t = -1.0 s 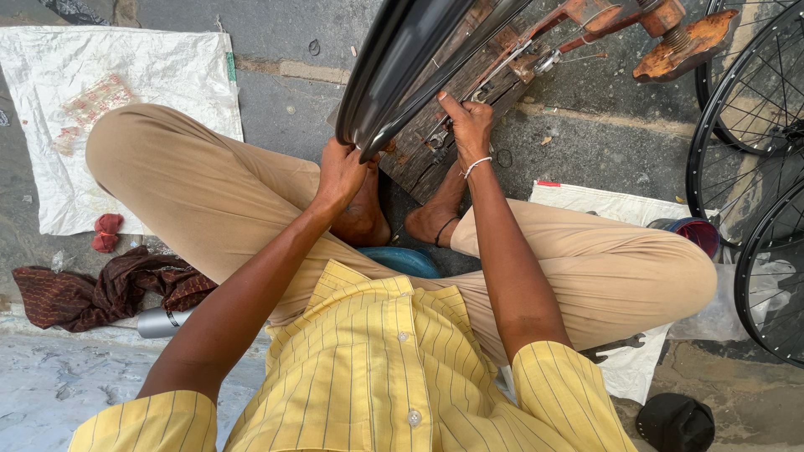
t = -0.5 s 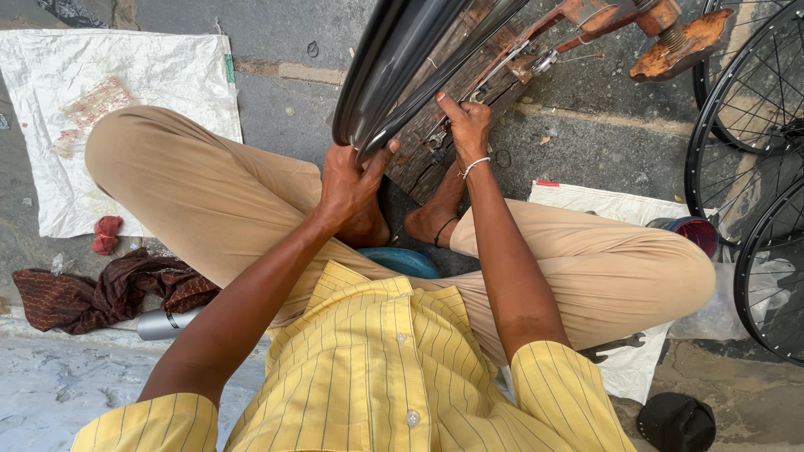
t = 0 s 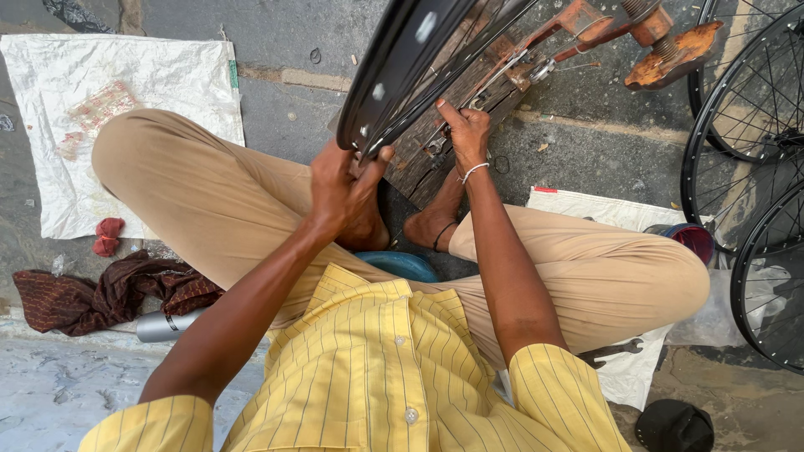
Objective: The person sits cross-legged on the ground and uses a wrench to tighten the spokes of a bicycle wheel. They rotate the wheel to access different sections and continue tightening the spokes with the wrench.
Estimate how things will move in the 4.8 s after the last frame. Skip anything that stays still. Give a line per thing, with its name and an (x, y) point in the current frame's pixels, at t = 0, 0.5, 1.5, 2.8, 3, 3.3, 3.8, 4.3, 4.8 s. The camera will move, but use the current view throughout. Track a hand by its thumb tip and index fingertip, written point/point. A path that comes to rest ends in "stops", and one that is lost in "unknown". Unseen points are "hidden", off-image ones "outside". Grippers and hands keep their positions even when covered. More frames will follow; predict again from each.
black spoked bicycle wheel: (427, 65) (428, 57) (422, 75) outside outside outside (470, 19) outside outside
small metal spoke wrench: hidden hidden hidden hidden hidden hidden (493, 199) (458, 192) (450, 192)
left hand: (387, 150)/(376, 153) (446, 63)/outside (388, 158)/(378, 146) (485, 179)/(436, 40) (506, 189)/(484, 16) unknown
right hand: (439, 102)/(451, 132) (439, 107)/(452, 136) (437, 106)/(453, 137) (440, 136)/(532, 42) (461, 146)/(533, 62) (575, 38)/outside (500, 186)/(498, 188) (461, 192)/(460, 196) (455, 192)/(453, 197)

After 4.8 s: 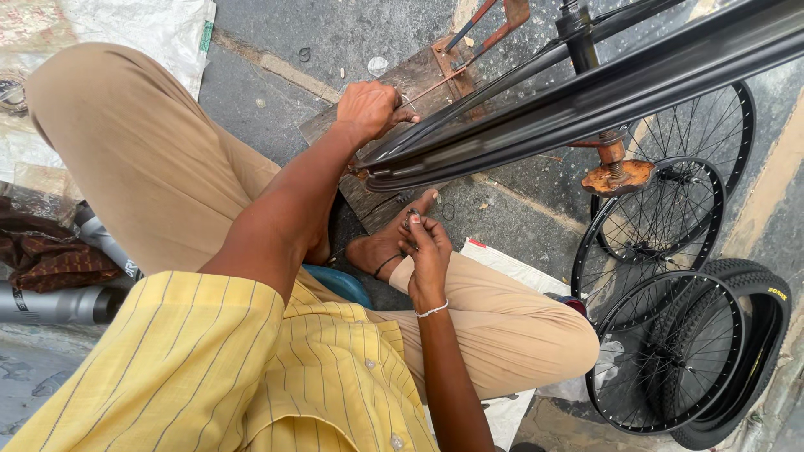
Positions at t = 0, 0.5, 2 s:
small metal spoke wrench: (411, 216) (411, 214) (376, 201)
right hand: (417, 217)/(412, 221) (414, 217)/(411, 219) (365, 176)/(376, 181)

